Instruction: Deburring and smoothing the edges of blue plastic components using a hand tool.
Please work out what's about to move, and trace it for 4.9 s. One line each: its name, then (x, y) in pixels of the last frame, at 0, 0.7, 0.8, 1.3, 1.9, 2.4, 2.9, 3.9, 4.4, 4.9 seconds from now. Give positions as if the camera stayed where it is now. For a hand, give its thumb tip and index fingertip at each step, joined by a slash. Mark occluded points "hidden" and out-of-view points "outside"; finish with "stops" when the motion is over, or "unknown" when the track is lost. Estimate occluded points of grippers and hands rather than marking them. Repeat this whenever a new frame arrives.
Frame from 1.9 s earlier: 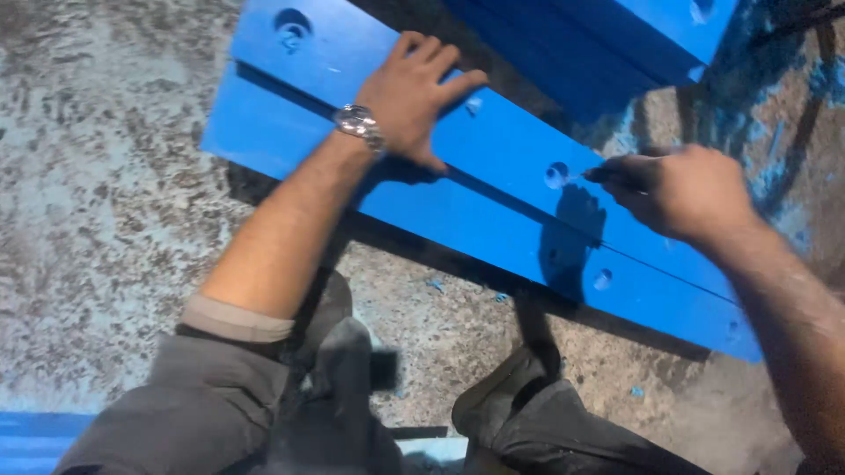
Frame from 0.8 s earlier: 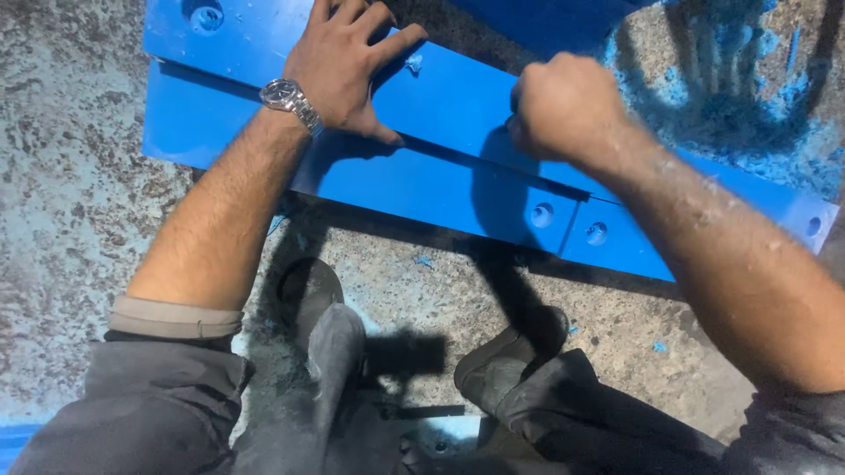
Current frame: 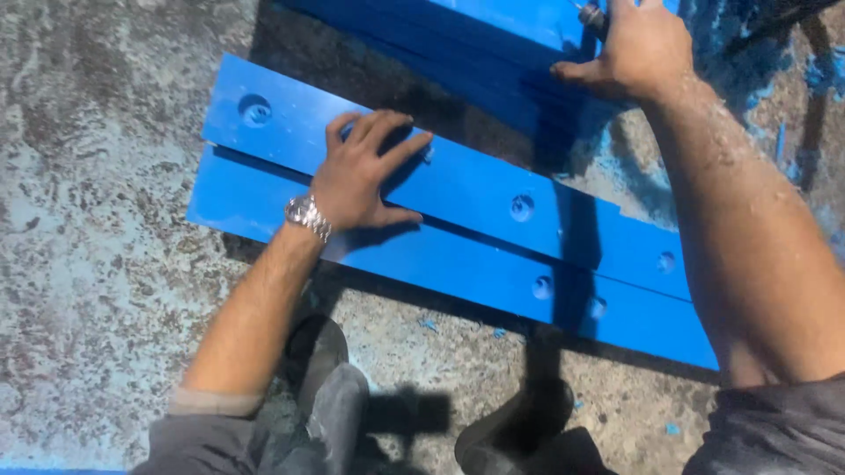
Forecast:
hand deburring tool: (594, 17) (562, 44) (578, 68) (569, 295) (535, 273) (344, 226) (327, 214) (315, 196) (558, 264) (568, 269)
blue plastic plank with two holes: (528, 16) (472, 24) (460, 37) (409, 241) (411, 256) (362, 246) stops
left hand: (413, 220)/(428, 135) (399, 181)/(387, 148) (378, 156)/(375, 122) (299, 239)/(306, 248) (319, 261)/(296, 265) (325, 286)/(276, 197) (322, 276)/(273, 199) (310, 263)/(288, 197) (376, 285)/(340, 205) (455, 311)/(483, 235)
right hand: (565, 73)/(601, 3) (545, 108)/(582, 16) (550, 133)/(590, 39) (543, 336)/(569, 247) (526, 286)/(530, 237) (351, 239)/(331, 215) (323, 218)/(333, 205) (320, 205)/(336, 190) (550, 274)/(547, 258) (574, 289)/(560, 264)

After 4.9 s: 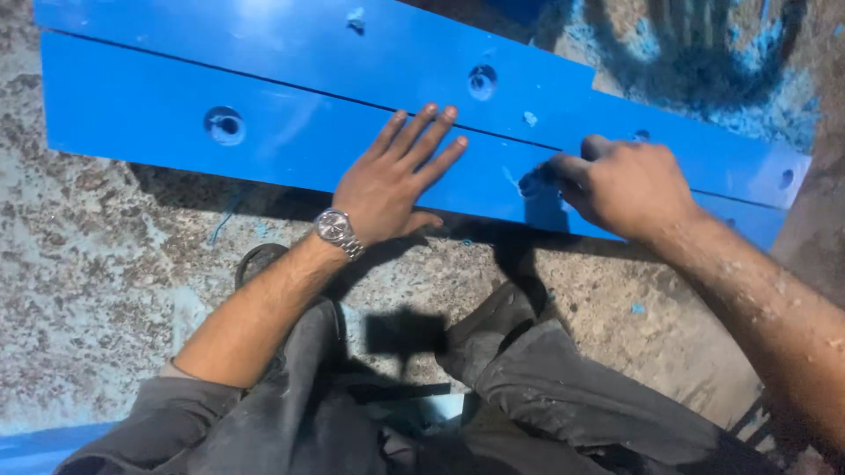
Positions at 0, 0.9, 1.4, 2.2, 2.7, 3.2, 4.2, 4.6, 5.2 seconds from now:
hand deburring tool: (561, 175) (527, 177) (575, 190) (562, 209) (513, 214) (534, 125) outside outside (578, 89)
left hand: (437, 232)/(465, 142) (449, 228)/(463, 147) (449, 234)/(467, 154) (501, 262)/(493, 249) (456, 241)/(482, 144) (463, 231)/(481, 134) (478, 208)/(476, 177) (468, 198)/(466, 171) (361, 109)/(350, 89)
right hand: (567, 198)/(553, 170) (537, 192)/(538, 189) (575, 209)/(583, 195) (555, 217)/(556, 195) (529, 235)/(527, 214) (547, 185)/(550, 186) outside outside (548, 113)/(579, 63)

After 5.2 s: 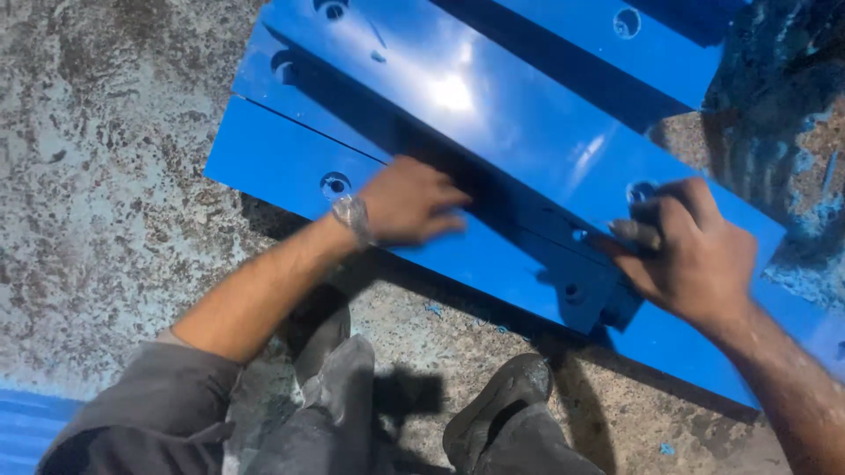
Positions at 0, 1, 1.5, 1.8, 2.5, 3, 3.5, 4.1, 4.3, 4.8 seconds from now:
hand deburring tool: (635, 234) (568, 218) (429, 110) (318, 84) hidden hidden (332, 57) (639, 247) (606, 234) (625, 223)
blue plastic plank with two holes: (508, 125) (452, 138) (442, 159) stops
left hand: (441, 206)/(435, 189) (252, 67)/(231, 46) (469, 239)/(502, 151) (471, 234)/(510, 140) (467, 235)/(505, 147) (483, 230)/(504, 169) (492, 237)/(520, 145) (472, 235)/(517, 145) (477, 237)/(526, 147) (478, 239)/(528, 148)
right hand: (605, 246)/(639, 213) (549, 237)/(576, 200) (431, 136)/(420, 98) (322, 92)/(311, 62) (303, 67)/(319, 29) (310, 116)/(333, 91) (345, 63)/(354, 32) (626, 263)/(628, 236) (600, 246)/(598, 218) (622, 234)/(645, 228)

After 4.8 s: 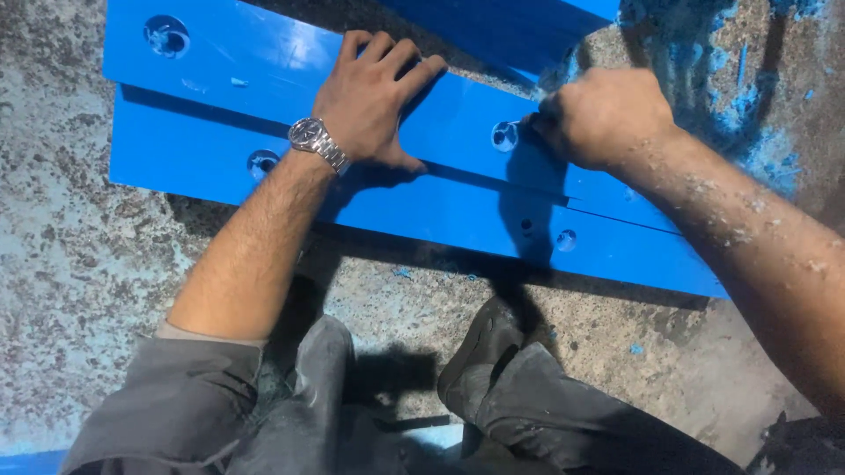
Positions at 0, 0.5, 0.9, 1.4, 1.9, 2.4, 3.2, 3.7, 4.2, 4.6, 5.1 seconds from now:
hand deburring tool: (547, 119) (550, 107) (553, 96) (581, 11) outside (528, 196) (498, 244) (518, 217) (424, 194) (298, 145) (222, 150)
blue plastic plank with two holes: (594, 7) (594, 7) (594, 7) (594, 7) outside (558, 133) (387, 189) (385, 149) (393, 195) stops
left hand: (412, 170)/(437, 58) (416, 165)/(442, 57) (420, 164)/(448, 56) (422, 171)/(444, 62) (431, 127)/(419, 63) unknown
right hand: (546, 129)/(566, 120) (508, 155)/(527, 154) (535, 116)/(564, 106) (574, 49)/(602, 1) outside (534, 240)/(567, 166) (493, 258)/(499, 222) (509, 222)/(517, 187) (426, 215)/(425, 190) (317, 171)/(291, 141) (228, 146)/(228, 138)

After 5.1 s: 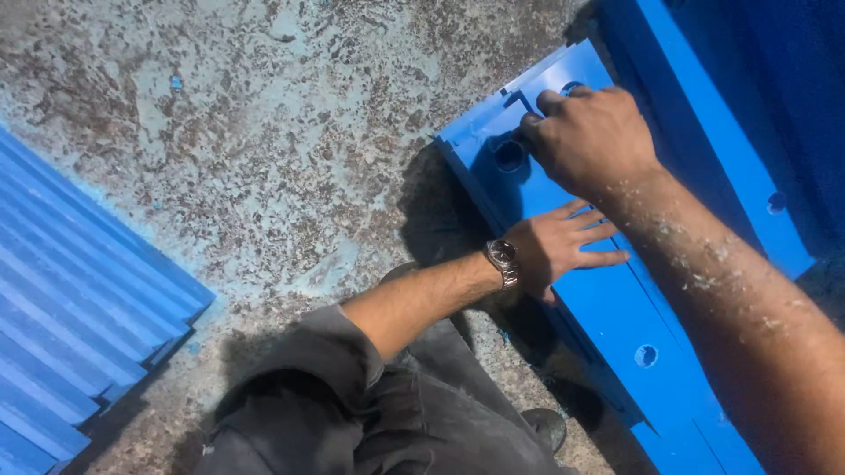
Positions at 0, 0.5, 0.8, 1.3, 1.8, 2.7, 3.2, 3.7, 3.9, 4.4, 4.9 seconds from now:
hand deburring tool: (528, 135) (537, 175) (574, 218) (634, 291) (695, 362) (682, 339) (643, 362) (687, 331) (704, 363) (743, 327) (753, 218)
blue plastic plank with two holes: (720, 132) (720, 132) (720, 132) (720, 132) (720, 132) (720, 132) (720, 132) (720, 132) (720, 132) (720, 132) (798, 120)
left hand: (549, 304)/(631, 254) (547, 301)/(622, 252) (560, 306)/(634, 240) (551, 301)/(620, 259) (548, 308)/(638, 261) (596, 343)/(676, 292) (598, 345)/(677, 293) (598, 346)/(676, 302) (596, 344)/(677, 302) (575, 326)/(668, 302) (630, 329)/(668, 299)
right hand: (538, 138)/(538, 131) (540, 182)/(559, 188) (502, 170)/(506, 164) (535, 142)/(544, 133) (686, 373)/(697, 359) (683, 353)/(684, 336) (639, 370)/(647, 380) (671, 342)/(680, 345) (694, 364)/(697, 373) (735, 332)/(749, 341) (738, 230)/(768, 207)

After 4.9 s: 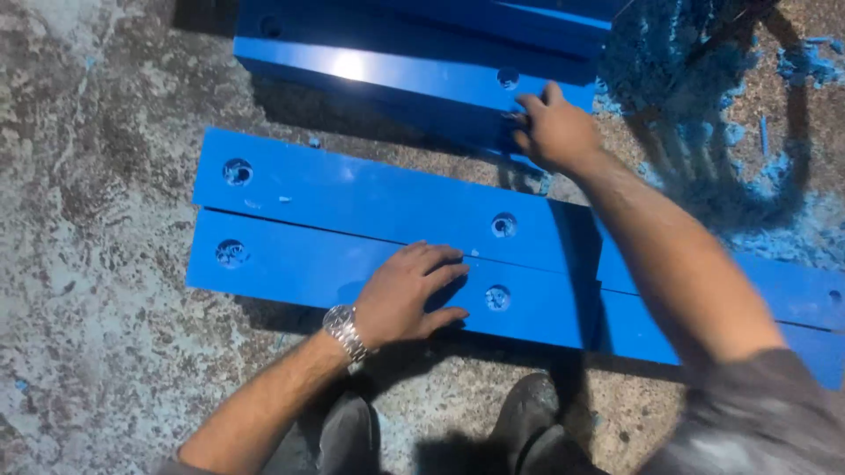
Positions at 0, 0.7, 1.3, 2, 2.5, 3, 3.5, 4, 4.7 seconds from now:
hand deburring tool: (522, 120) (559, 133) (534, 256) (510, 243) (403, 184) (230, 165) (253, 155) (319, 141) (435, 118)
blue plastic plank with two holes: (409, 73) (482, 114) (398, 181) (383, 192) stops
left hand: (461, 319)/(466, 269) (393, 241)/(384, 211) (408, 247)/(376, 189) (406, 255)/(366, 189) (391, 261)/(392, 170) (396, 257)/(405, 165) (396, 254)/(405, 165) (430, 241)/(431, 185) (410, 251)/(422, 162)
right hand: (521, 138)/(523, 103) (549, 172)/(570, 127) (503, 271)/(529, 238) (493, 267)/(511, 230) (396, 202)/(384, 163) (232, 158)/(219, 147) (255, 146)/(268, 132) (213, 169)/(209, 156) (419, 144)/(442, 117)

